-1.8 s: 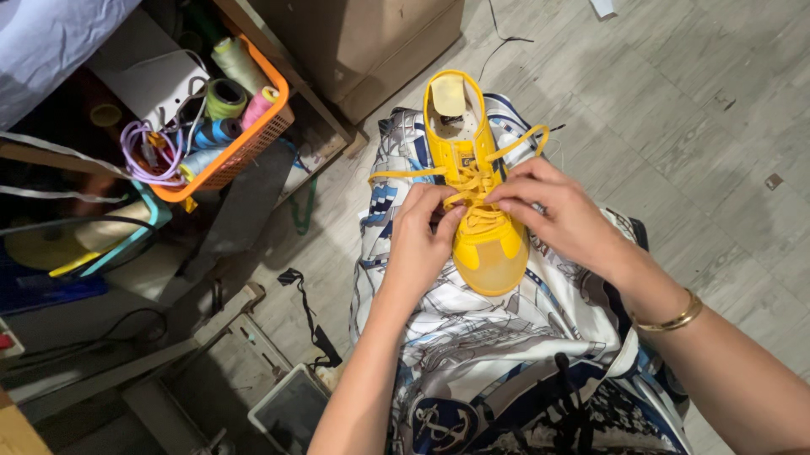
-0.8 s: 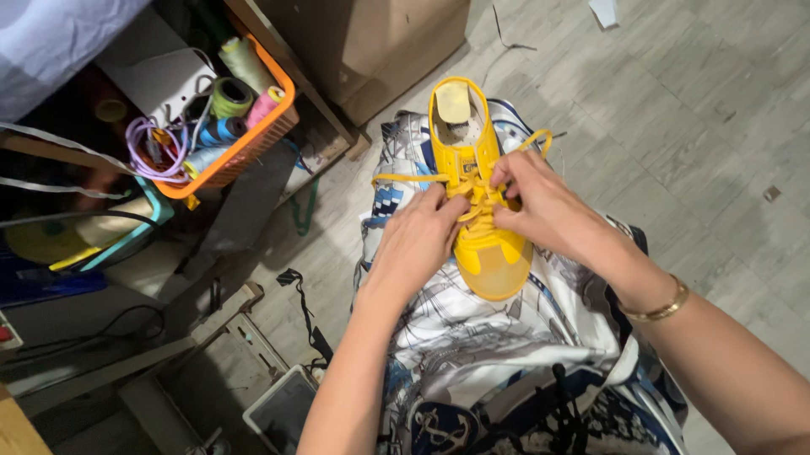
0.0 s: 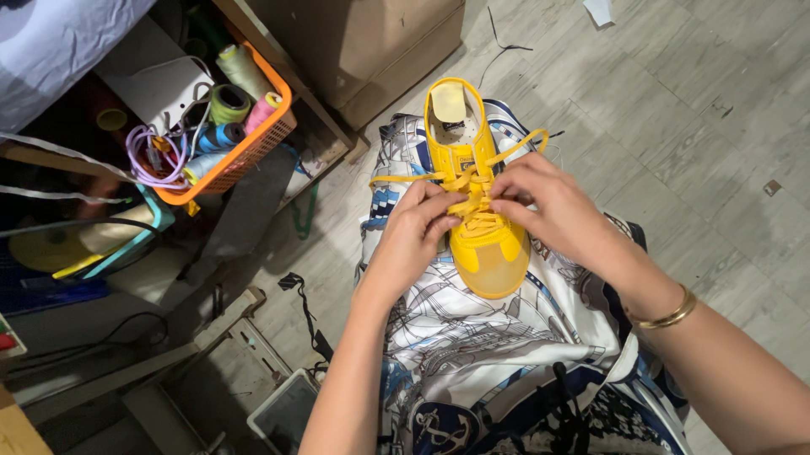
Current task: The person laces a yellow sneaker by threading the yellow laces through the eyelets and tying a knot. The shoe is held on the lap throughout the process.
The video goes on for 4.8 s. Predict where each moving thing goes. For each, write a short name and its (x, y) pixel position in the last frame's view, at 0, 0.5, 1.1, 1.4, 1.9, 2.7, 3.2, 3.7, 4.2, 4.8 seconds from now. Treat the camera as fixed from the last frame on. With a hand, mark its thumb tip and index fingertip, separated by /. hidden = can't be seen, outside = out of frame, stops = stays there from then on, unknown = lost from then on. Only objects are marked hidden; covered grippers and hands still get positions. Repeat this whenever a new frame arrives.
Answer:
left hand: (457, 224)/(461, 196) (461, 234)/(463, 189) (462, 234)/(463, 188) (464, 233)/(462, 188) (452, 233)/(445, 191) (480, 229)/(461, 181) (480, 232)/(464, 183) (478, 231)/(461, 185) (479, 225)/(464, 179) (452, 202)/(448, 188)
right hand: (496, 207)/(499, 192) (499, 208)/(502, 195) (499, 206)/(502, 192) (502, 199)/(506, 189) (518, 206)/(507, 194) (498, 192)/(499, 181) (508, 190)/(512, 183) (507, 192)/(507, 172) (511, 182)/(518, 162) (506, 193)/(513, 154)

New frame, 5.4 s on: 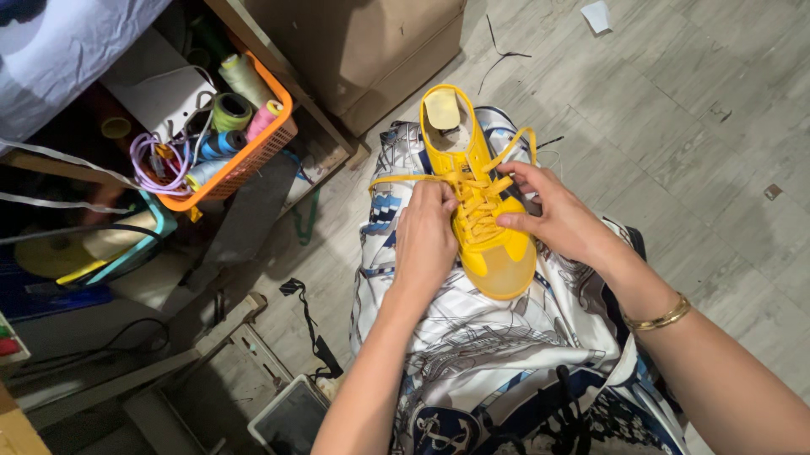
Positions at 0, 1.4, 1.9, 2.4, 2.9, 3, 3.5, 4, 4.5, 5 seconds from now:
left hand: (449, 204)/(448, 201) (462, 206)/(460, 187) (451, 199)/(449, 192) (430, 192)/(426, 176) (435, 187)/(423, 187) (443, 192)/(432, 191) (435, 185)/(426, 190) (417, 179)/(412, 179) (455, 206)/(432, 188) (470, 210)/(461, 193)
right hand: (503, 224)/(502, 170) (498, 221)/(501, 168) (511, 193)/(518, 159) (489, 210)/(507, 158) (494, 210)/(510, 164) (493, 210)/(509, 164) (494, 210)/(508, 167) (493, 209)/(507, 166) (494, 213)/(508, 171) (494, 204)/(499, 172)

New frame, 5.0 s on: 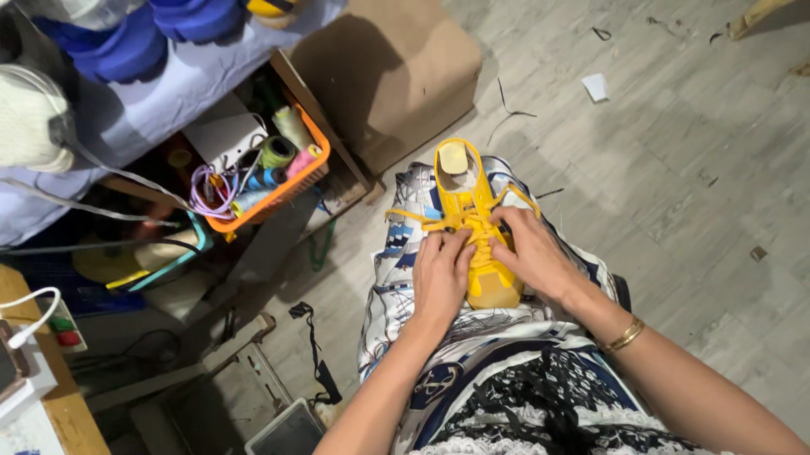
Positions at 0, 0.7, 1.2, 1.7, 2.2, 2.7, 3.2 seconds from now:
left hand: (473, 250)/(465, 235) (461, 220)/(445, 228) (454, 211)/(439, 227) (450, 232)/(434, 227) (469, 189)/(462, 184) (480, 204)/(478, 211) (475, 198)/(471, 210)
right hand: (494, 245)/(498, 218) (465, 212)/(490, 192) (462, 197)/(492, 193) (502, 204)/(497, 206) (494, 199)/(502, 197) (503, 201)/(505, 183) (510, 204)/(511, 198)

